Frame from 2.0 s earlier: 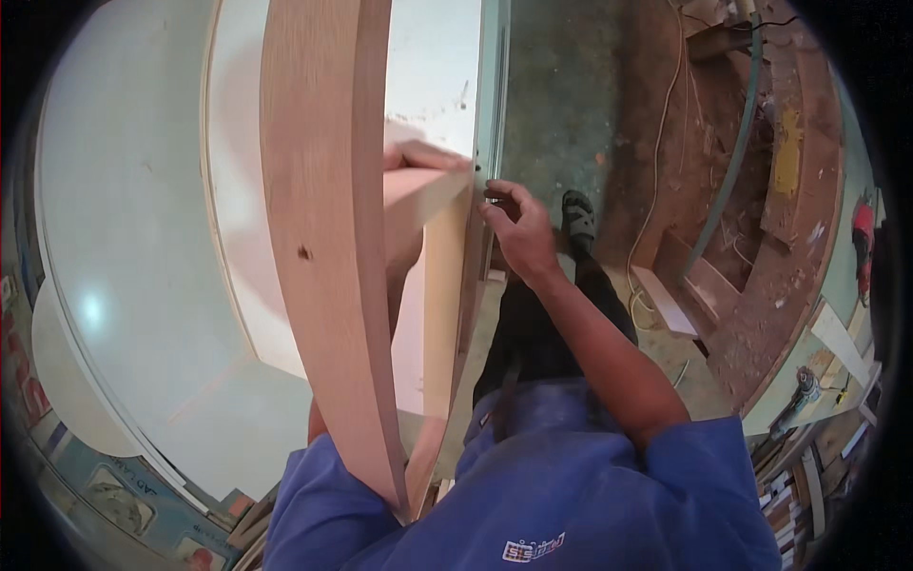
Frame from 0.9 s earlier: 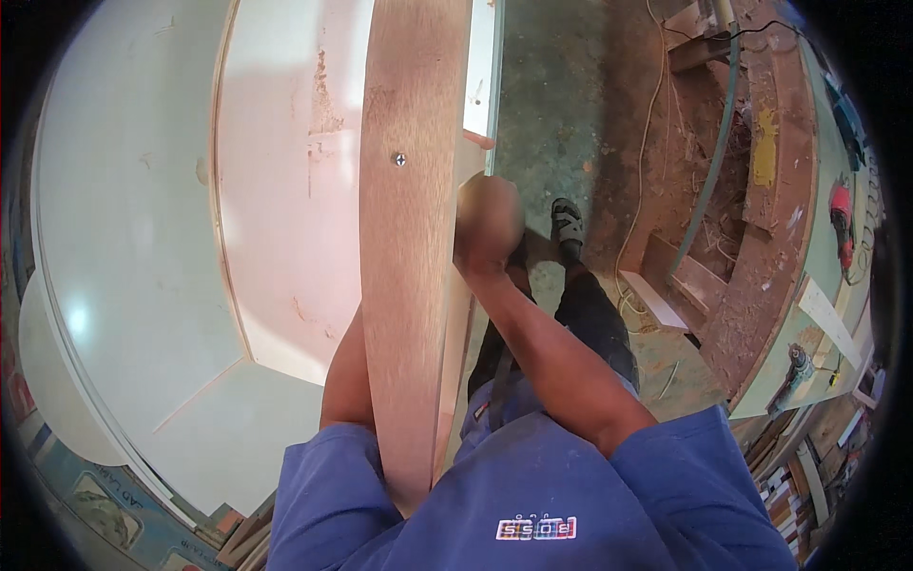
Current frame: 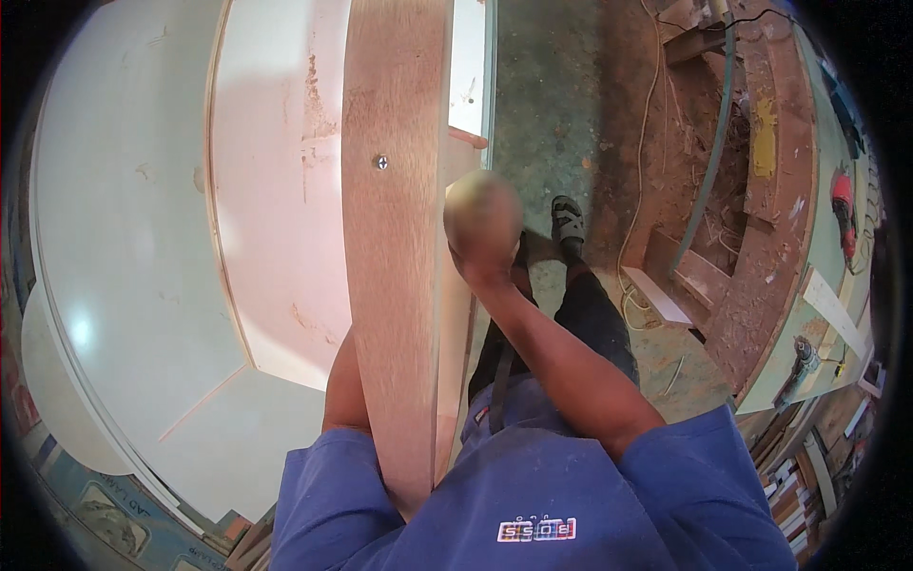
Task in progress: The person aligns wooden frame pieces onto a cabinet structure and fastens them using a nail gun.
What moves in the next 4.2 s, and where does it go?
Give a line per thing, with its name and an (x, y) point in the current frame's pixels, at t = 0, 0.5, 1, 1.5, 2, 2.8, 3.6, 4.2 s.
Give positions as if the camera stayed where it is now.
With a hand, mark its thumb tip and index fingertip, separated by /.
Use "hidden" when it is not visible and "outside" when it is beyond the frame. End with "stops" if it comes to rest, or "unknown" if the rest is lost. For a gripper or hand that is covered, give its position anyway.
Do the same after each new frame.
left hand: (418, 125)/(468, 142) (422, 132)/(470, 142) (390, 134)/(437, 130) (414, 141)/(461, 147) (425, 136)/(465, 143) (463, 154)/(459, 156) (409, 148)/(416, 151) (410, 164)/(406, 149)
right hand: (440, 205)/(481, 182) (453, 207)/(474, 185) (447, 206)/(474, 179) (454, 216)/(480, 175) (459, 219)/(482, 176) (473, 223)/(480, 184) (782, 293)/(787, 289) (830, 224)/(837, 209)

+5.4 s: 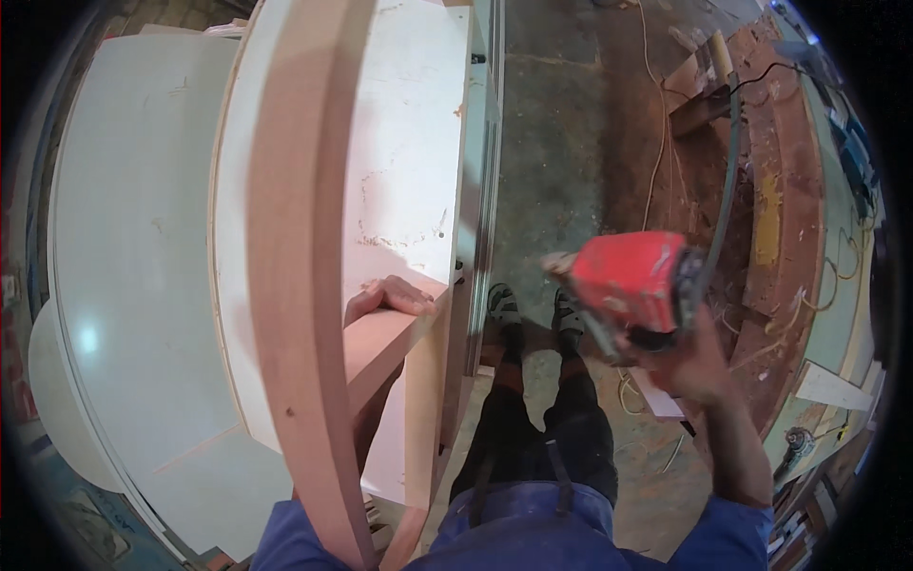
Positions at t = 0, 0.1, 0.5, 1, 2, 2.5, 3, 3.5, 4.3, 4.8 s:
red pneumatic nail gun: (631, 293) (573, 301) (529, 331) (515, 324) (512, 316) (510, 314) (521, 319) (516, 319) (515, 324) (519, 317)
right hand: (639, 330)/(642, 292) (577, 350)/(582, 310) (531, 381)/(528, 334) (535, 379)/(525, 324) (544, 361)/(528, 312) (546, 359)/(526, 308) (547, 370)/(530, 315) stops

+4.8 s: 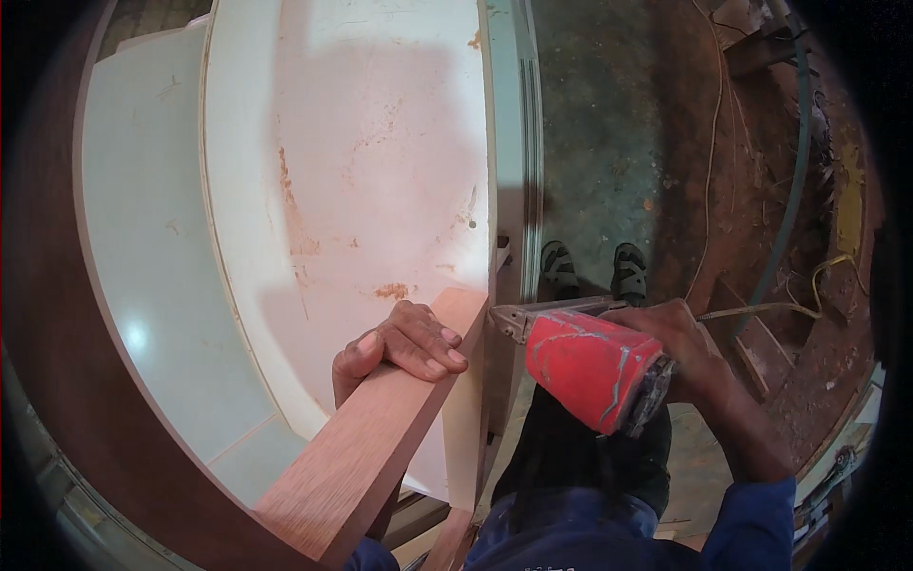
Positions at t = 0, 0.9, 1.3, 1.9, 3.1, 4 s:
red pneumatic nail gun: (591, 364) (571, 365) (630, 346) (664, 367) (614, 340) (701, 411)
left hand: (360, 340)/(438, 379) (361, 337)/(430, 376) (367, 308)/(435, 366) (495, 274)/(466, 295) (361, 311)/(430, 396) (527, 319)/(491, 311)
right hand: (612, 397)/(598, 326) (606, 389)/(590, 332) (635, 384)/(631, 350) (667, 403)/(667, 380) (613, 368)/(618, 352) (691, 447)/(700, 427)

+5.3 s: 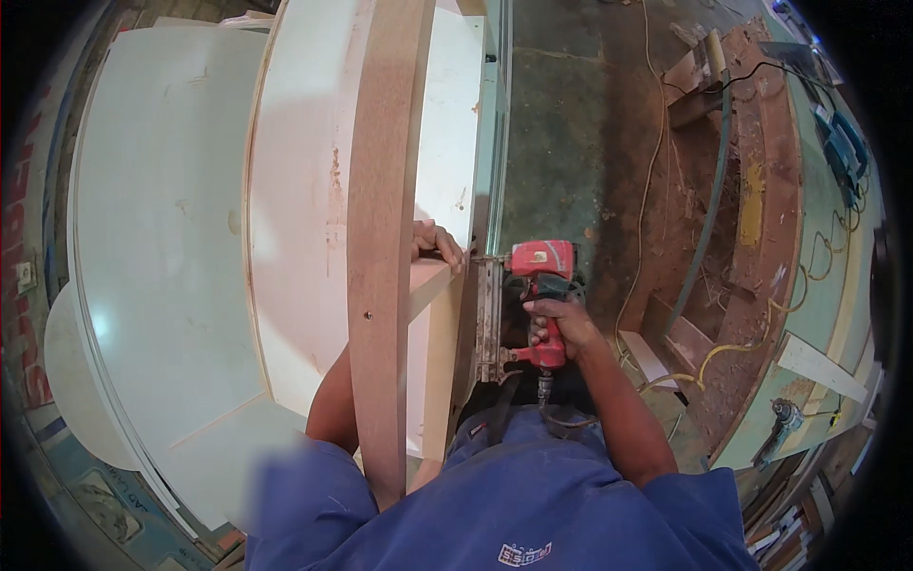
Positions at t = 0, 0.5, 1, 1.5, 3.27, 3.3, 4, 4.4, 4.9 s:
red pneumatic nail gun: (531, 297) (546, 297) (650, 293) (667, 309) (111, 66) (129, 88) (386, 191) (413, 196) (419, 197)
left hand: (423, 233)/(453, 232) (426, 234)/(453, 243) (163, 368)/(165, 330) (493, 287)/(482, 257) (509, 286)/(500, 288) (510, 281)/(506, 277) (438, 270)/(451, 239) (441, 255)/(454, 235) (449, 258)/(462, 238)
right hand: (532, 305)/(530, 298) (545, 307)/(541, 302) (649, 315)/(652, 311) (673, 329)/(666, 310) (129, 49)/(131, 65) (129, 67)/(131, 83) (387, 178)/(390, 178) (418, 186)/(423, 185) (425, 185)/(428, 185)

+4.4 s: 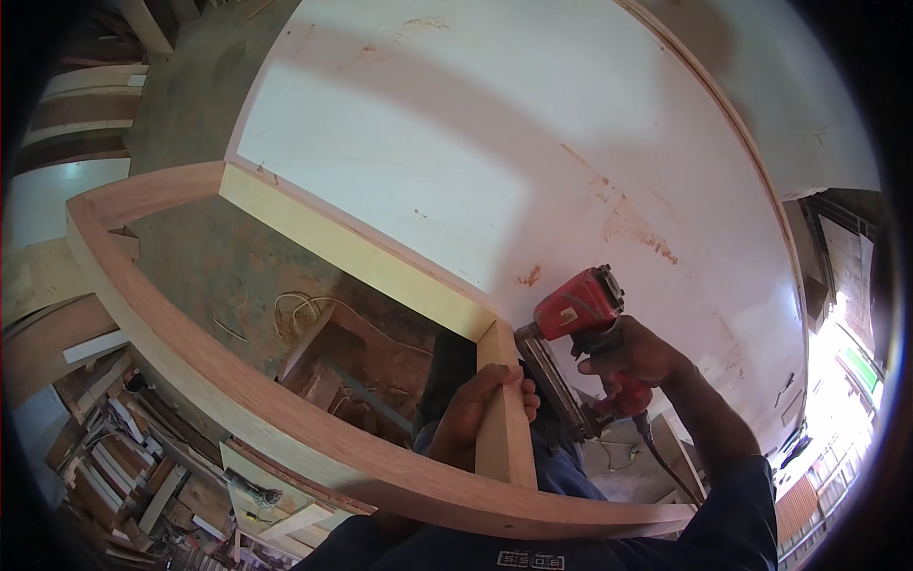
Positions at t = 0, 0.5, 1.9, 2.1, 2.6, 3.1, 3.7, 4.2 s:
red pneumatic nail gun: (581, 340) (575, 340) (575, 308) (572, 304) (571, 302) (596, 327) (574, 335) (580, 296)
right hand: (585, 369)/(582, 358) (581, 370)/(579, 359) (584, 344)/(578, 328) (583, 343)/(577, 326) (580, 336)/(578, 321) (604, 359)/(598, 342) (585, 366)/(580, 349) (590, 325)/(580, 315)

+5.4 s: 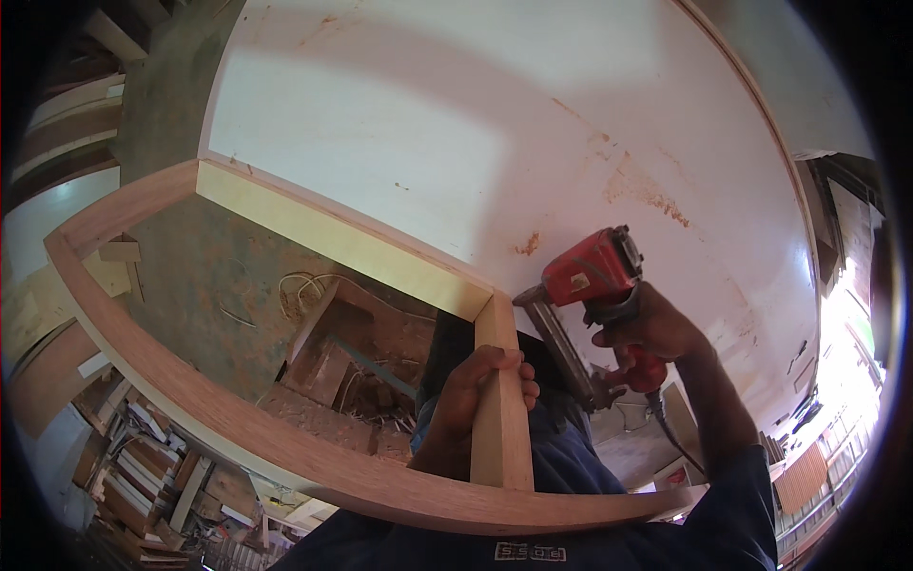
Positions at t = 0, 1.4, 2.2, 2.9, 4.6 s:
red pneumatic nail gun: (589, 304) (572, 272) (581, 278) (578, 279) hidden
left hand: (508, 351)/(521, 356) (516, 353)/(524, 358) (509, 349)/(520, 356) (506, 348)/(521, 354) (387, 235)/(405, 208)
right hand: (600, 340)/(592, 325) (597, 313)/(585, 295) (601, 319)/(587, 304) (603, 330)/(596, 303) unknown

